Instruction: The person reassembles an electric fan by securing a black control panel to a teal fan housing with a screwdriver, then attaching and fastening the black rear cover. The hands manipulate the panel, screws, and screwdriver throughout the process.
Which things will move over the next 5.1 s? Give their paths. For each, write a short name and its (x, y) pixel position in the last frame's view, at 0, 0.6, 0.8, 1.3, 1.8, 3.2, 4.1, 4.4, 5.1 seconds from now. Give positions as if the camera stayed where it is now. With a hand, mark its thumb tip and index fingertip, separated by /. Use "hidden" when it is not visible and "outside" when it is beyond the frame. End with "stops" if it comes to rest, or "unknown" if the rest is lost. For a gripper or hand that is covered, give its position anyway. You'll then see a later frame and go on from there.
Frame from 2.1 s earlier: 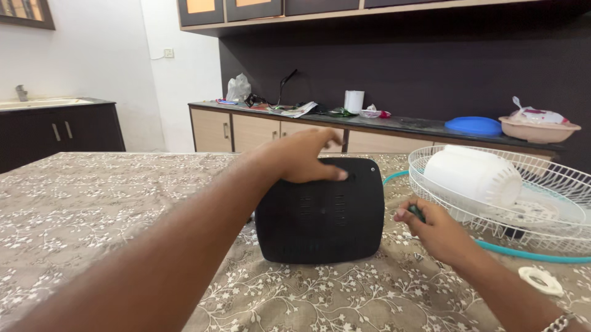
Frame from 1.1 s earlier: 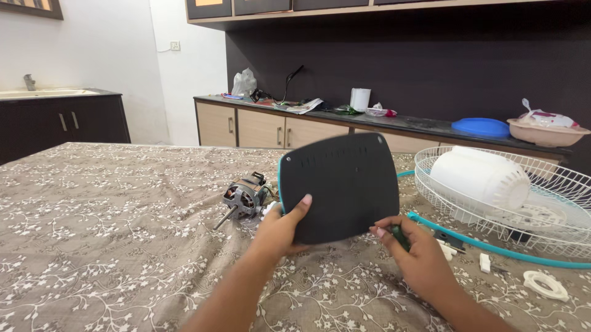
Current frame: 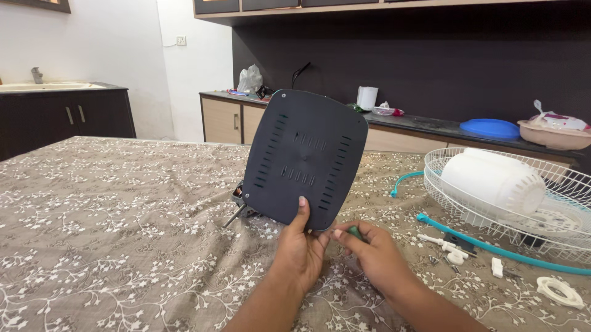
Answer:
fan body with black base cover: (306, 160) (324, 161) (326, 160) (330, 163) stops
green-handled screwdriver: (355, 233) (358, 229) (359, 229) (351, 233) (360, 231) (352, 233) (350, 239) (344, 236) (343, 238)
left hand: (300, 199)/(318, 202) (314, 201)/(317, 197) (316, 202)/(312, 194) (320, 204)/(315, 197) (319, 203)/(314, 196) stops

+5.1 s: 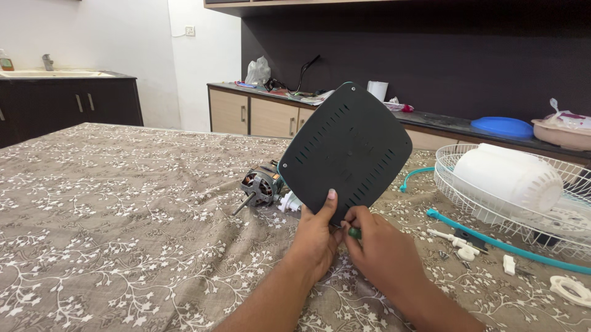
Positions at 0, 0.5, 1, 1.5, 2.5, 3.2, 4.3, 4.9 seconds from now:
green-handled screwdriver: (355, 233) (355, 229) (357, 232) (356, 229) (391, 212) (382, 214) (358, 219) (359, 216)
left hand: (331, 193)/(326, 188) (333, 195)/(327, 191) (334, 193)/(330, 190) (334, 193)/(328, 191) (320, 187)/(325, 184) stops
right hand: (346, 234)/(351, 221) (345, 225)/(357, 231) (344, 231)/(352, 220) (345, 225)/(356, 226) (379, 215)/(379, 206) (370, 218)/(374, 211) (355, 230)/(356, 200) (368, 228)/(363, 203)

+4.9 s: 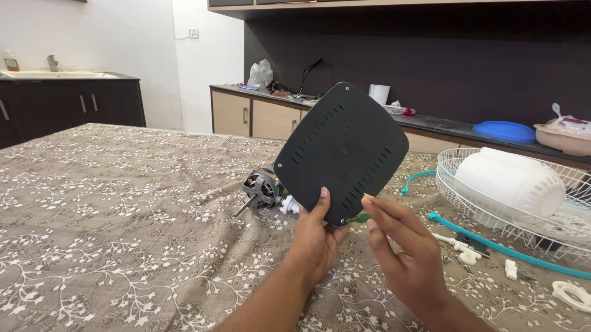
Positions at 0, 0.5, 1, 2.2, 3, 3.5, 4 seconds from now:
right hand: (370, 231)/(364, 205) (365, 234)/(362, 207) (363, 234)/(358, 213) (368, 235)/(360, 218) (363, 236)/(358, 209) (362, 234)/(358, 207) (365, 232)/(360, 213)

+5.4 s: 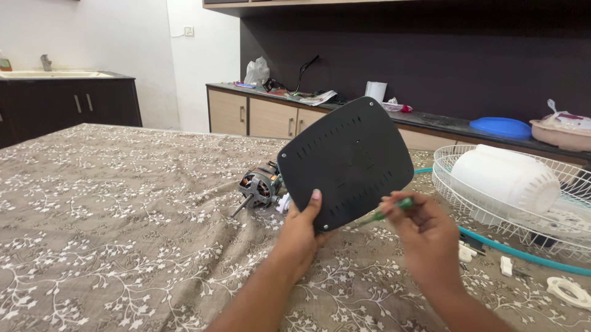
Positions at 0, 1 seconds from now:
fan body with black base cover: (345, 165) (346, 199)
green-handled screwdriver: (388, 211) (442, 233)
small silver screw: (325, 227) (295, 240)
left hand: (315, 193)/(316, 192) (290, 188)/(281, 192)
right hand: (388, 209)/(390, 200) (431, 239)/(435, 239)

